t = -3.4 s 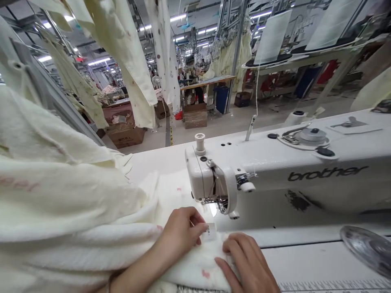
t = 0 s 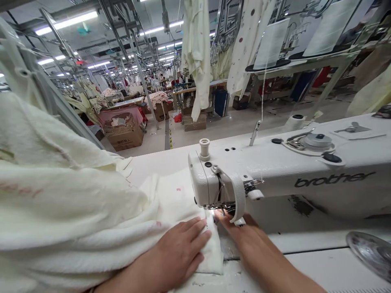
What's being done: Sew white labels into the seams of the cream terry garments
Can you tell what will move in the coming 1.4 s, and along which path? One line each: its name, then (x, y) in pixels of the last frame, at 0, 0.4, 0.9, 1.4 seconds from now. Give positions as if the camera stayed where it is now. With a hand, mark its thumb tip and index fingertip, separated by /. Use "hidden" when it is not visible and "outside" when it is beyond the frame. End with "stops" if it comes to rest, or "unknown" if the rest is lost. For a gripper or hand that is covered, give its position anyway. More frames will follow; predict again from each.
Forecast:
cream terry garment with pink print: (92, 216) (97, 213) (99, 208) (98, 205)
left hand: (203, 257)/(212, 234) (199, 248)/(211, 227) (199, 244)/(211, 225) (198, 233)/(207, 219)
right hand: (235, 222)/(214, 216) (237, 243)/(210, 223) (240, 242)/(211, 220) (242, 245)/(212, 221)

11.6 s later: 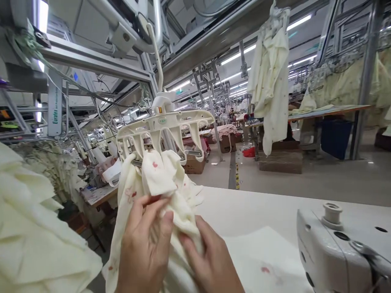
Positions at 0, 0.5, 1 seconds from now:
cream terry garment with pink print: (168, 224) (165, 243) (165, 245)
left hand: (166, 214)/(166, 202) (147, 222)/(147, 213) (158, 227)/(145, 211)
right hand: (179, 233)/(176, 223) (185, 250)/(181, 240) (185, 246)/(180, 234)

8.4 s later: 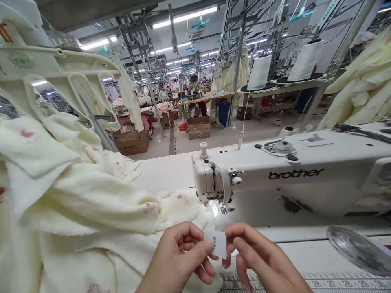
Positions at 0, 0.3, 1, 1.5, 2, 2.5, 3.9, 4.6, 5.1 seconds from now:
cream terry garment with pink print: (92, 220) (92, 220) (115, 213) (127, 214) (132, 214) (132, 215) (133, 211) (132, 211) (126, 209)
small white label: (216, 243) (219, 253) (203, 208) (211, 220) (211, 223) (211, 223) (211, 221) (211, 223) (207, 212)
left hand: (219, 240)/(207, 250) (219, 241)/(213, 248) (199, 209)/(201, 212) (209, 217)/(205, 220) (208, 220)/(206, 223) (205, 221)/(205, 219) (201, 243)/(212, 227) (199, 243)/(211, 228) (197, 234)/(208, 218)

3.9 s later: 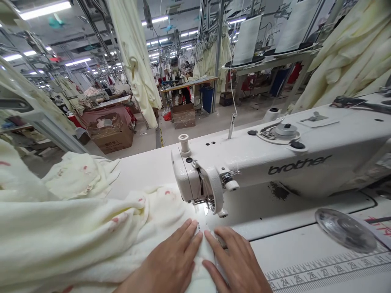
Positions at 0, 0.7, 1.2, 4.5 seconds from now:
cream terry garment with pink print: (95, 240) (94, 239) (87, 237) outside
small white label: (200, 227) (200, 228) (194, 215) hidden
left hand: (190, 256)/(202, 234) (188, 255)/(201, 234) (185, 244)/(196, 223) outside
right hand: (213, 256)/(207, 234) (213, 242)/(208, 226) unknown

